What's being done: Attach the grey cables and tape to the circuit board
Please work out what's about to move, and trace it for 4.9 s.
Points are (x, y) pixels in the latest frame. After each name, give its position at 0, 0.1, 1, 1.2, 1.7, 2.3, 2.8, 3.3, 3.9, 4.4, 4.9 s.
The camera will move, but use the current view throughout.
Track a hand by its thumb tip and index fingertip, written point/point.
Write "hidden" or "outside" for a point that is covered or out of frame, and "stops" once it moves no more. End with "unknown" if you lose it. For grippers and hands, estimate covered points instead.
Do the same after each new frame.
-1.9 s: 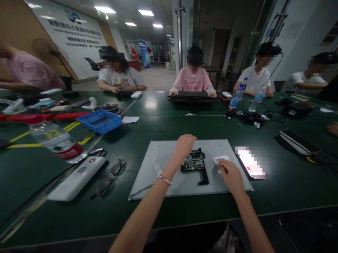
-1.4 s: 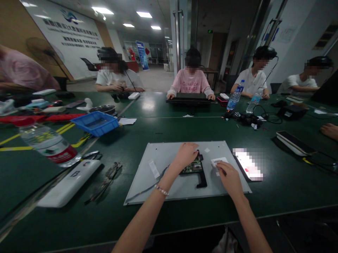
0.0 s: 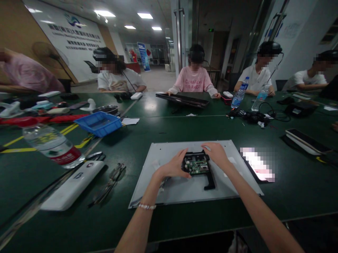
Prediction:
right hand: (204, 149)/(201, 148) (202, 150)/(198, 150) (203, 153)/(199, 153) (202, 154)/(198, 154) (216, 152)/(212, 151) (224, 161)/(220, 156) (226, 168)/(223, 167) (217, 158)/(215, 154) (212, 151)/(211, 153) (200, 151)/(201, 153) (200, 153)/(199, 155)

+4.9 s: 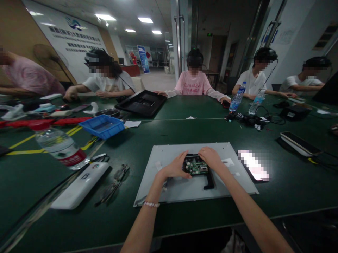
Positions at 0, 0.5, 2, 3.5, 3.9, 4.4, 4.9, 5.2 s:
small white tape piece: hidden hidden (210, 153) (214, 155) (219, 162) (215, 164) (211, 166) (213, 167)
left hand: (190, 178)/(188, 150) (191, 178)/(188, 150) (191, 178)/(189, 150) (191, 178)/(189, 150) (191, 178)/(189, 149) (191, 178)/(189, 150) (191, 178)/(189, 150) (184, 157)/(183, 142)
right hand: (200, 155)/(200, 156) (202, 155)/(198, 155) (215, 154)/(210, 152) (213, 156)/(208, 152) (223, 169)/(219, 165) (217, 167)/(213, 166) (215, 171)/(210, 166) (219, 170)/(214, 165)

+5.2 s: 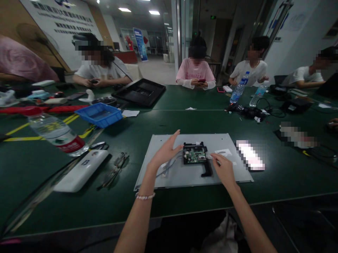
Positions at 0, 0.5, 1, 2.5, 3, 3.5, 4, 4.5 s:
long white tape strip: (160, 157) (163, 162) (176, 165) (174, 163) (170, 167) (168, 164) (162, 155) (163, 154)
small white tape piece: (209, 157) (209, 158) (210, 158) (210, 158) (209, 158) (209, 156) (217, 153) (217, 151)
grey cables: (165, 169) (165, 169) (165, 169) (165, 169) (176, 159) (175, 159) (174, 160) (168, 173)
left hand: (182, 146)/(180, 132) (158, 155)/(161, 154) (169, 157)/(170, 155) (177, 166)/(172, 152) (173, 169)/(173, 159) (173, 166)/(170, 158) (166, 163)/(170, 160) (166, 161)/(168, 159)
right hand: (215, 159)/(210, 155) (215, 160)/(210, 156) (189, 171)/(182, 163) (194, 177)/(190, 163) (212, 162)/(208, 157) (214, 159)/(209, 156) (224, 158)/(219, 153) (220, 151)/(216, 147)

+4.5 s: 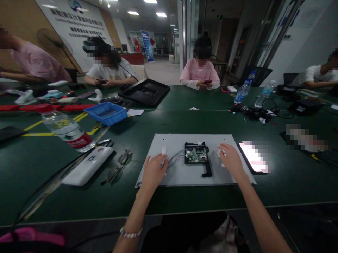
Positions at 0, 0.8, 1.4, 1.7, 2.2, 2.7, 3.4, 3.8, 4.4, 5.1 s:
small white tape piece: (219, 151) (206, 137) (213, 142) (212, 141) hidden hidden hidden hidden hidden (212, 140)
left hand: (167, 159)/(169, 157) (191, 148)/(192, 142) (192, 150)/(192, 139) (190, 165)/(191, 140) (190, 165)/(191, 140) (190, 165)/(191, 140) (191, 166)/(191, 140) (190, 166)/(191, 140) (190, 165)/(190, 139) (190, 160)/(189, 137)
right hand: (222, 151)/(218, 147) (207, 138)/(203, 136) (213, 144)/(212, 141) (215, 141)/(213, 143) (201, 145)/(198, 145) (200, 145)/(198, 145) (201, 145)/(199, 145) (201, 145)/(199, 146) (208, 138)/(204, 138) (219, 140)/(212, 138)

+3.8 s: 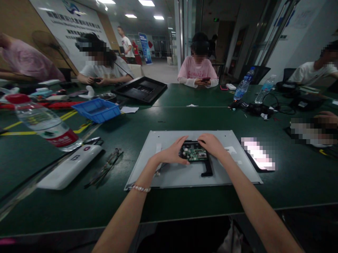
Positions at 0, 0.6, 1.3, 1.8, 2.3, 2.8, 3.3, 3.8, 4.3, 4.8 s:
long white tape strip: (158, 148) (158, 148) (158, 148) (158, 148) (158, 148) (155, 159) (161, 153) (164, 160) (159, 158) (158, 153)
left hand: (187, 164)/(188, 136) (187, 163)/(187, 134) (187, 157)/(186, 133) (188, 158)/(186, 133) (188, 160)/(185, 134) (161, 143)/(164, 136) (156, 143)/(159, 143) (158, 150)/(160, 150) (159, 145)/(159, 137) (194, 154)/(185, 137)
right hand: (199, 141)/(197, 142) (206, 134)/(203, 134) (219, 135)/(212, 133) (213, 138)/(210, 138) (215, 137)/(213, 137) (215, 138)/(213, 137) (216, 138)/(213, 138) (214, 138)/(211, 134) (216, 140)/(213, 140) (213, 137)/(210, 136)

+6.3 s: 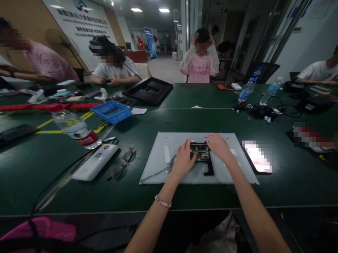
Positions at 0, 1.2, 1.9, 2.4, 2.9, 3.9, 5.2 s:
long white tape strip: (167, 154) (167, 154) (167, 154) (167, 154) (167, 154) (169, 154) (174, 155)
small white tape piece: hidden (217, 155) hidden hidden hidden (215, 161) (213, 158)
grey cables: (167, 167) (167, 167) (167, 167) (167, 167) (167, 167) (167, 167) (181, 153)
left hand: (195, 153)/(192, 139) (204, 162)/(208, 156) (204, 163)/(208, 155) (204, 163)/(208, 155) (204, 162)/(207, 153) (166, 145)/(168, 144) (171, 158)/(175, 154)
right hand: (208, 141)/(204, 138) (220, 156)/(218, 154) (214, 159)/(211, 159) (215, 159)/(212, 158) (217, 161)/(211, 158) (221, 162)/(215, 157) (178, 165)/(177, 166)

